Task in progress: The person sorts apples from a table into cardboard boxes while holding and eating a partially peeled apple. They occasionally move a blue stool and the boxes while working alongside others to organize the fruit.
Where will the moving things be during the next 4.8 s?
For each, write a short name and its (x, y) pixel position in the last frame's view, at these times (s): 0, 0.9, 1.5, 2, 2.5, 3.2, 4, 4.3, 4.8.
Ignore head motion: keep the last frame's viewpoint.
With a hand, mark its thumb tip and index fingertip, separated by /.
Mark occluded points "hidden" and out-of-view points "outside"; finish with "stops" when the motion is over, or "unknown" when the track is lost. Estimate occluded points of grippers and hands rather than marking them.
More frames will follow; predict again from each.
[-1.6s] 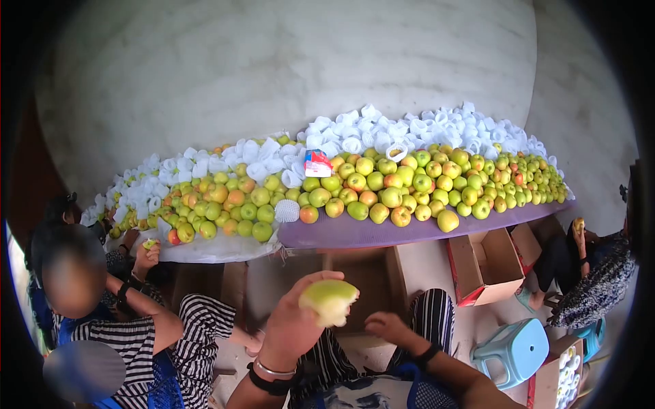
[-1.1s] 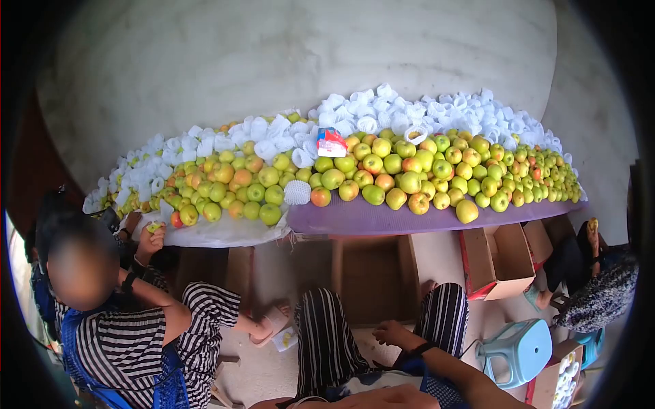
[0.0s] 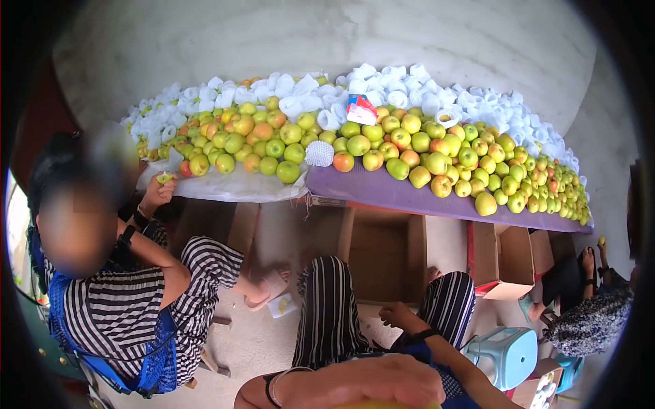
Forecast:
partially eaten peeled apple: (353, 405) (231, 381) (377, 273) (386, 292) (394, 302) stops
left hand: outside/(421, 390) (206, 376)/(236, 367) (364, 259)/(386, 265) (376, 283)/(392, 285) (386, 291)/(403, 295) (385, 295)/(401, 299) (385, 289)/(404, 295) stops
right hand: (380, 312)/(379, 315) (381, 315)/(379, 315) (377, 306)/(376, 308) (412, 276)/(400, 280) (405, 282)/(392, 290) stops

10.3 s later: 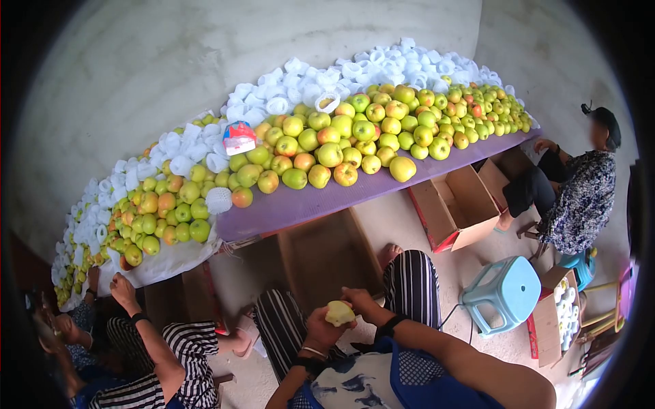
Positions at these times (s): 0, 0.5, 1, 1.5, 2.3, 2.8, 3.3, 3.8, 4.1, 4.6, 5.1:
partially eaten peeled apple: (340, 314) (332, 308) (322, 300) (327, 298) (309, 276) (250, 269) (259, 307) (274, 302) (272, 294) (270, 297) (273, 305)
large yellow-green apple: (402, 169) (402, 169) (400, 166) (409, 161) stops
left hand: (322, 309)/(345, 304) (318, 302)/(341, 297) (308, 296)/(329, 289) (312, 294)/(334, 287) (294, 276)/(307, 266) (227, 277)/(250, 250) (256, 334)/(247, 286) (256, 323)/(272, 279) (244, 311)/(273, 275) (257, 322)/(281, 277) (256, 324)/(271, 281)
right hand: (345, 287)/(340, 302) (372, 225)/(379, 214) (393, 177)/(408, 160) (402, 160)/(419, 155) (408, 167)/(415, 161) (347, 290)/(339, 298) (332, 309)/(335, 314) stops

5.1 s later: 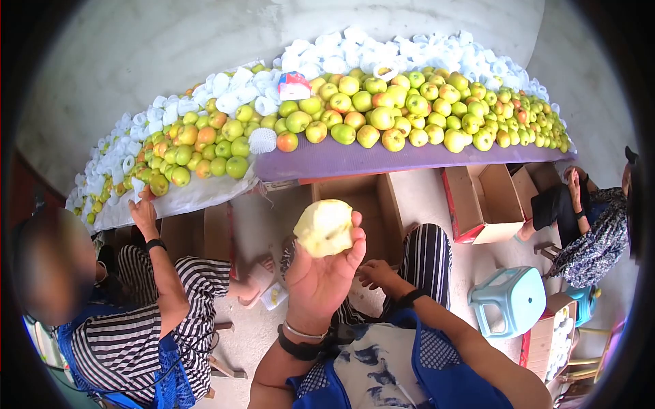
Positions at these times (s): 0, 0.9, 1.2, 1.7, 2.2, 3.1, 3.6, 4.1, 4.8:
partially eaten peeled apple: (324, 228) hidden hidden (366, 274) (359, 246) (361, 253) (363, 253) (367, 258) (368, 257)
left hand: (303, 244)/(325, 205) outside outside (319, 267)/(387, 236) (346, 241)/(365, 238) (347, 245)/(366, 247) (351, 246)/(369, 247) stops
right hand: (360, 267)/(360, 271) (360, 269)/(360, 273) (360, 271)/(360, 275) (357, 269)/(357, 274) (368, 259)/(367, 271) (373, 254)/(369, 262) (376, 250)/(367, 264) stops

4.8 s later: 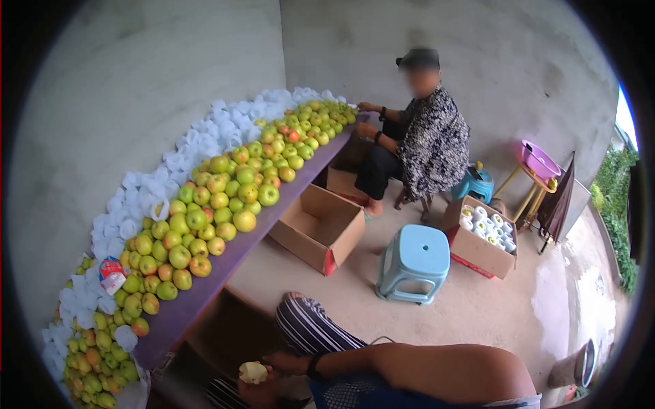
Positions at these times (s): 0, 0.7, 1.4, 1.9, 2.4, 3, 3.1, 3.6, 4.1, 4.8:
partially eaten peeled apple: (253, 372) (254, 378) (254, 396) (254, 397) (254, 399) (256, 394) (257, 393) (254, 388) (264, 384) (259, 382)
left hand: (236, 374)/(245, 365) (242, 379)/(252, 372) (242, 398)/(249, 390) (242, 399)/(249, 391) (242, 400)/(248, 392) (244, 396)/(252, 387) (246, 395)/(252, 386) (242, 391)/(248, 382) (253, 385)/(264, 376) (247, 383)/(253, 376)
right hand: (262, 354)/(266, 367) (275, 364)/(275, 359) (281, 363)/(276, 359) (280, 364)/(276, 360) (272, 363)/(274, 365) (269, 355)/(272, 361) (270, 355)/(272, 361) (265, 359)/(269, 367) (259, 366)/(268, 370) (264, 361)/(269, 365)

